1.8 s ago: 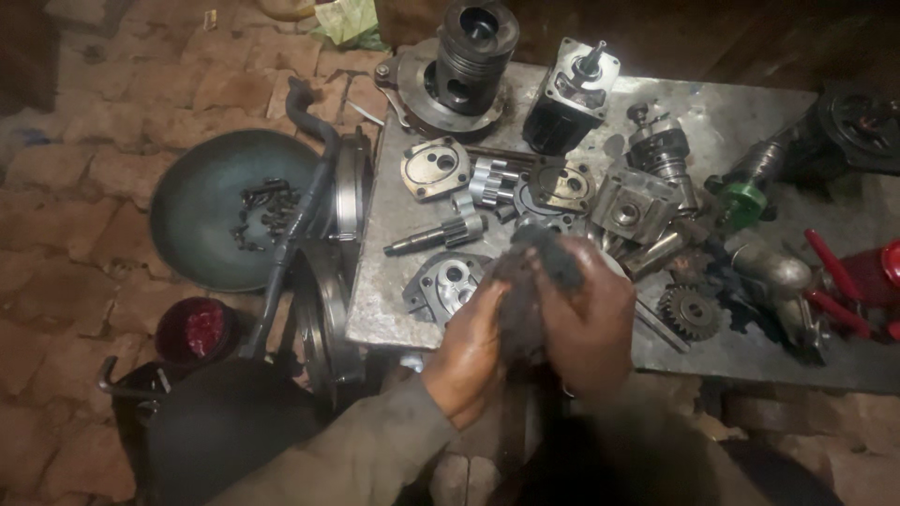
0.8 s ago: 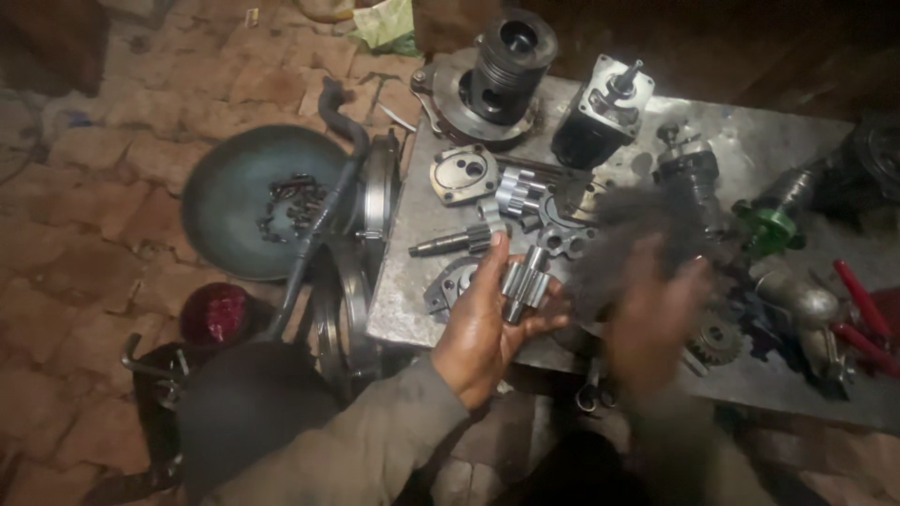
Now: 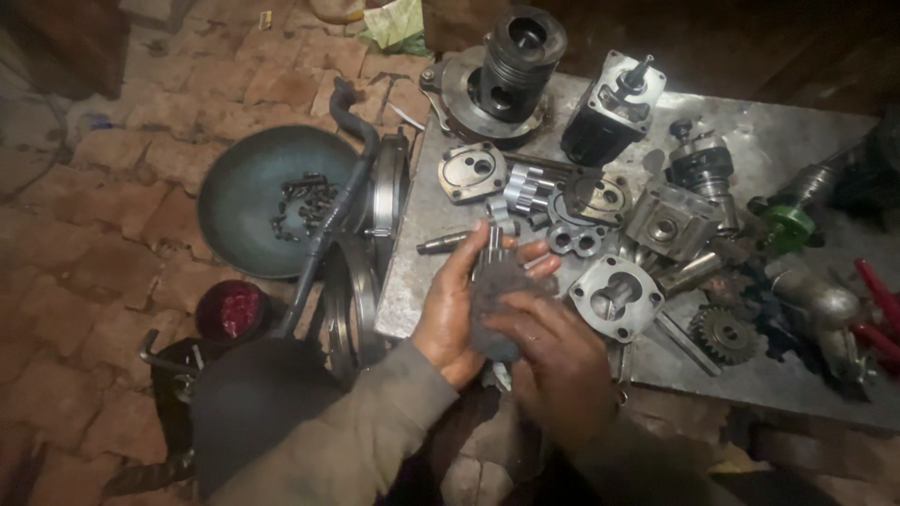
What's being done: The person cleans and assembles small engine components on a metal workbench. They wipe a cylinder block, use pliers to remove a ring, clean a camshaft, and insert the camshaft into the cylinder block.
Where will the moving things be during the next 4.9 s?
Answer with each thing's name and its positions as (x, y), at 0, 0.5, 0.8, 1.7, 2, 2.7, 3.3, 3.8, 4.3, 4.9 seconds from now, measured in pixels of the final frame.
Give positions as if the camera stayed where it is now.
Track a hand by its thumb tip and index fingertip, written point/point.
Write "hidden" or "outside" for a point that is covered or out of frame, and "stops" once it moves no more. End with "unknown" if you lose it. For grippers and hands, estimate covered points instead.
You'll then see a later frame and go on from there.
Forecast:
dark grey rag: (499, 302) (507, 315) (500, 283) (660, 292) (704, 294) stops
short steel gear shaft: (495, 250) (486, 267) (483, 262) (474, 248) (490, 261) (399, 250) (396, 236) (393, 218) (427, 243) (468, 273)
long gear shaft with bushing: (458, 240) (458, 240) (458, 240) (458, 240) (458, 240) (475, 232) (478, 233) (474, 216) (499, 254) (570, 239)
left hand: (478, 225)/(529, 245) (475, 228)/(508, 237) (474, 229)/(511, 244) (497, 266)/(467, 192) (509, 281)/(482, 199) (421, 248)/(409, 227) (443, 259)/(438, 247) (434, 220)/(426, 190) (491, 223)/(504, 225) (474, 219)/(479, 219)
right hand: (538, 344)/(503, 311) (549, 342)/(508, 309) (523, 345)/(490, 308) (606, 280)/(603, 234) (531, 270)/(531, 229) (520, 254)/(488, 218) (513, 237)/(489, 212) (508, 269)/(495, 226) (502, 337)/(489, 300) (605, 271)/(587, 265)

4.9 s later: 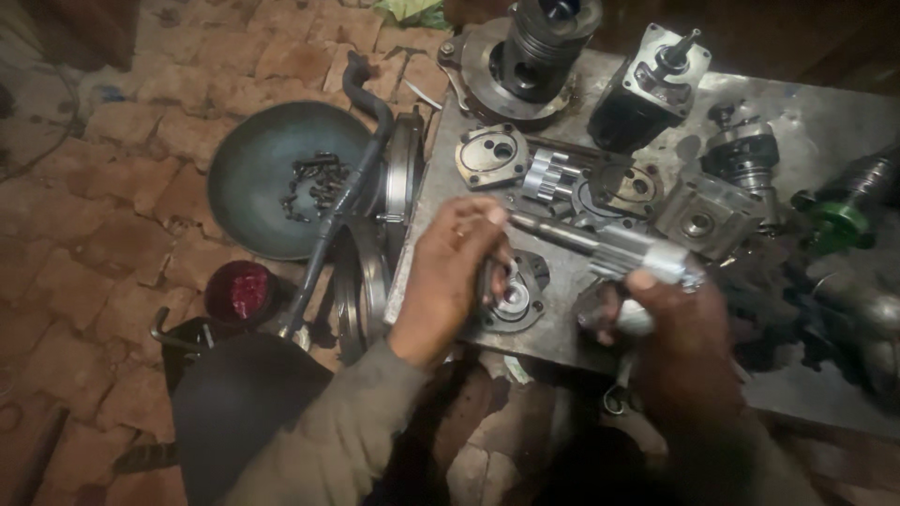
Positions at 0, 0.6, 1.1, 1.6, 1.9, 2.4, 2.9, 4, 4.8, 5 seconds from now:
short steel gear shaft: (487, 274) (483, 233) (532, 243) (482, 204) (493, 216) (501, 216) (483, 225) stops
long gear shaft with bushing: (607, 250) (633, 251) (758, 234) (855, 266) (872, 256) outside outside (785, 252) (653, 261) (665, 268)
aluminium pump housing block: (602, 312) (602, 312) (602, 312) (602, 312) (602, 312) (602, 312) (644, 292) (524, 223) (552, 257) (560, 259)
left hand: (496, 214)/(501, 213) (481, 221)/(476, 193) (556, 259)/(538, 211) (494, 217)/(489, 182) (497, 231)/(495, 206) (514, 232)/(504, 187) (663, 356)/(629, 242) (474, 246)/(529, 205) (526, 302)/(558, 217) (530, 307)/(559, 213)
right hand: (641, 279)/(619, 269) (671, 274)/(647, 291) (787, 261)/(750, 278) (845, 279)/(800, 275) (875, 275)/(812, 281) outside/(877, 269) (893, 281)/(870, 287) (804, 284)/(750, 252) (660, 286)/(634, 275) (668, 291)/(637, 275)

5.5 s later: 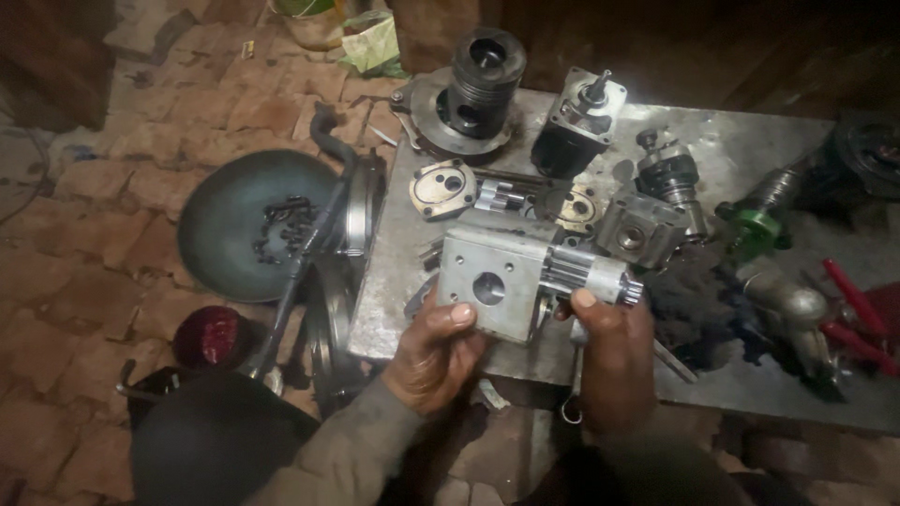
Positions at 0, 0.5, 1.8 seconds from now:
long gear shaft with bushing: (565, 270) (574, 271) (643, 316)
aluminium pump housing block: (494, 277) (508, 275) (547, 317)
left hand: (467, 310)/(499, 248) (487, 309)/(496, 228) (541, 364)/(497, 266)
right hand: (588, 298)/(570, 291) (594, 277)/(564, 288) (658, 300)/(628, 286)

